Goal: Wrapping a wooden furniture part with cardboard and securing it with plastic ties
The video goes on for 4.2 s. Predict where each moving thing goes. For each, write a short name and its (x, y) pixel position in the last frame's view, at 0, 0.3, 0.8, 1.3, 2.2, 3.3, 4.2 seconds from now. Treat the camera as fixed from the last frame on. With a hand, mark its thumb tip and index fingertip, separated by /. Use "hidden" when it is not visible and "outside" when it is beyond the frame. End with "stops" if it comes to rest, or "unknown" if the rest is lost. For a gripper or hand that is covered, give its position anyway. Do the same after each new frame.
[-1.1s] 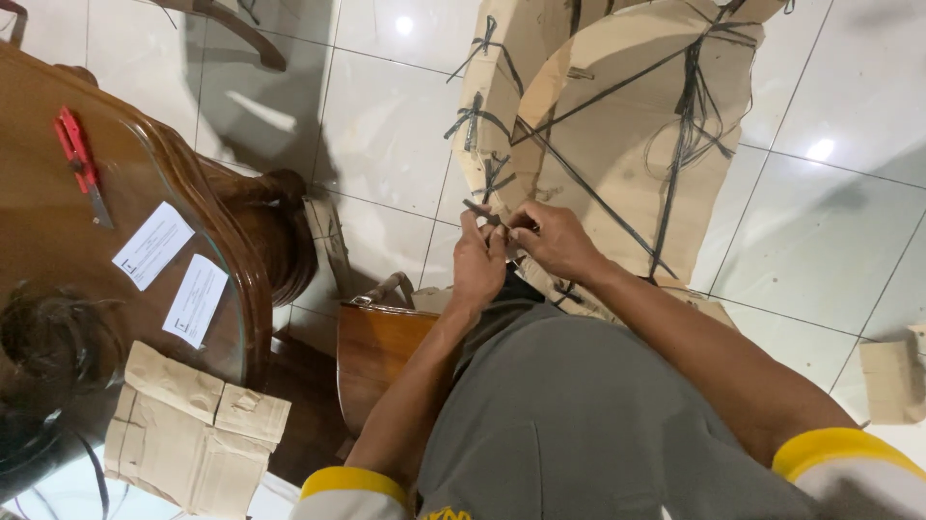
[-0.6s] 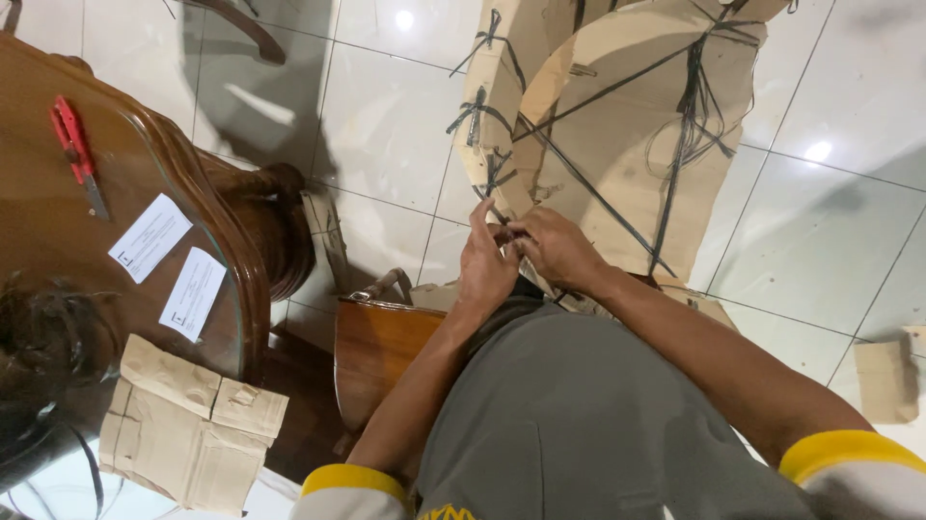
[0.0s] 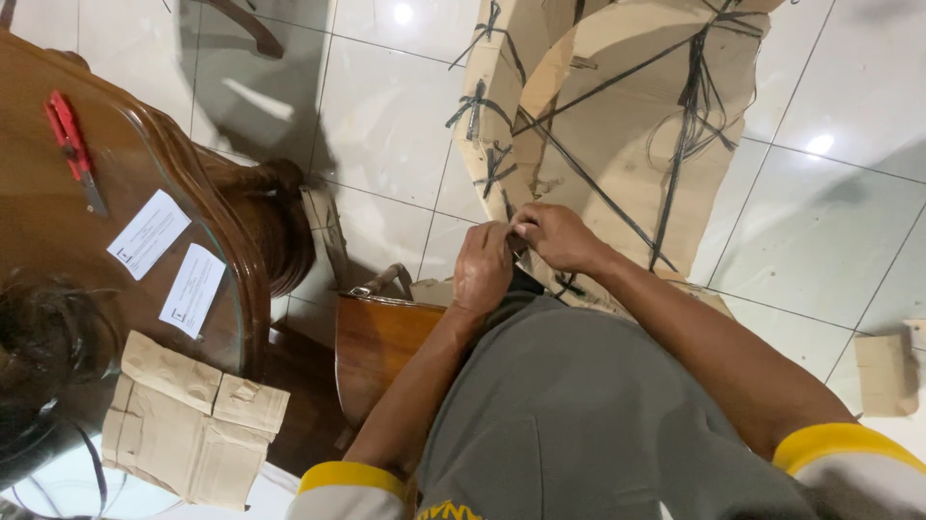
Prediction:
black plastic tie: (515, 238) (514, 238) (515, 237) (520, 229) (658, 343) stops
left hand: (508, 238)/(511, 232) (512, 244)/(507, 232) (502, 244)/(499, 241) (496, 246)/(491, 243) (562, 270)/(503, 275) (629, 340)/(583, 336) (686, 346)/(645, 346)
right hand: (513, 232)/(515, 237) (512, 229)/(513, 231) (516, 227)/(518, 226) (542, 229)/(542, 225) (779, 303)/(759, 287) (855, 271)/(846, 261) (852, 194)/(841, 186)

